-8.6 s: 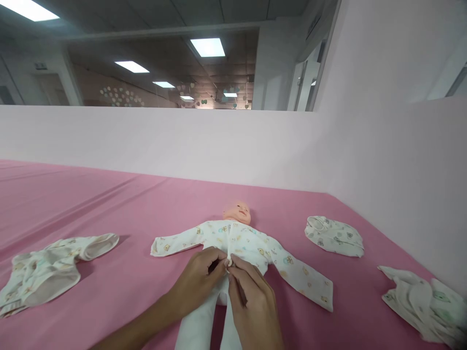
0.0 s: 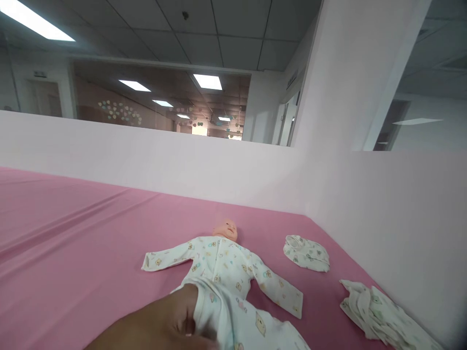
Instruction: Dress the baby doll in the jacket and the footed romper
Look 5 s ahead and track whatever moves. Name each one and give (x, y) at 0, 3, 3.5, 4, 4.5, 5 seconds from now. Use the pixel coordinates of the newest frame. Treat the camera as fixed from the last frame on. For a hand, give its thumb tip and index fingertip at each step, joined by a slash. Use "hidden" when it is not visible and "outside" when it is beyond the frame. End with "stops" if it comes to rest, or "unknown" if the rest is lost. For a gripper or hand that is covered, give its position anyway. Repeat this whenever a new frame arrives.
baby doll: (222, 262) (222, 262) (222, 262) (215, 276) (212, 288) (201, 323)

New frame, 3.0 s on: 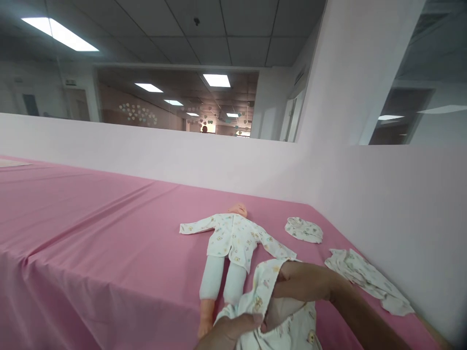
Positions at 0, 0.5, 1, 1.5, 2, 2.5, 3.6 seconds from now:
white printed romper pants: (274, 316) (249, 344) (222, 347) (210, 348) (202, 336) (216, 311) (218, 302)
left hand: (259, 309)/(260, 322) (235, 318)/(248, 318) (206, 318)/(221, 305) (194, 306)/(209, 295) (198, 295)/(216, 291) (194, 295)/(214, 286) (203, 319)/(198, 295)
right hand: (265, 295)/(258, 304) (234, 290)/(213, 285) (214, 293)/(204, 282) (216, 292)/(203, 289) (195, 327)/(206, 307) (225, 274)/(217, 264) (226, 274)/(223, 273)

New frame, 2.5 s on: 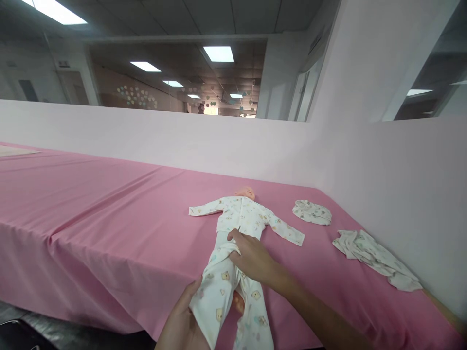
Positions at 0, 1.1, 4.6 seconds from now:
white printed romper pants: (230, 287) (230, 278) (241, 249)
left hand: (209, 272)/(227, 264) (217, 293)/(211, 271) (235, 215)/(235, 215)
right hand: (237, 253)/(228, 244) (237, 253)/(235, 252) (278, 255)/(271, 253)

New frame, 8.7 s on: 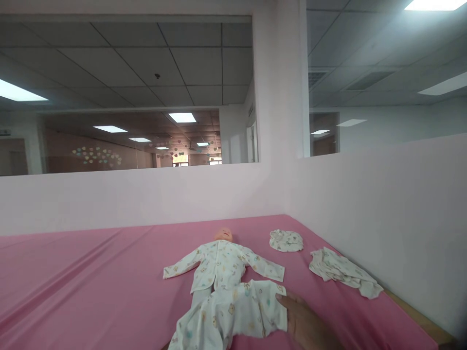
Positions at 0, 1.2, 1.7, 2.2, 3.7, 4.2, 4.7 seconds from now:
baby doll: (221, 266) (221, 266) (221, 266) (221, 266) (210, 272) (210, 270) hidden
white printed romper pants: (228, 313) (225, 326) (214, 330) (211, 348) outside outside (226, 348)
right hand: (279, 289)/(266, 287) (243, 301)/(234, 301) (239, 306)/(227, 306) (211, 314)/(207, 321) (236, 326)/(232, 320) (248, 311)/(240, 307) unknown

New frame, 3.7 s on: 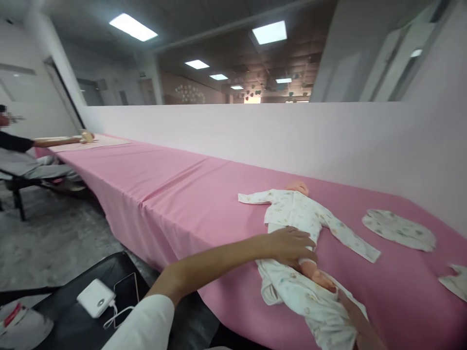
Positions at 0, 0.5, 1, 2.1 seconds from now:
baby doll: (294, 218) (291, 216) hidden (306, 223)
white printed romper pants: (310, 297) (310, 293) (306, 283) (318, 289)
left hand: (304, 265)/(314, 261) (306, 261)/(313, 263) (322, 319)/(324, 276) (312, 273)/(314, 283)
right hand: (324, 277)/(316, 268) (340, 273)/(328, 264) unknown

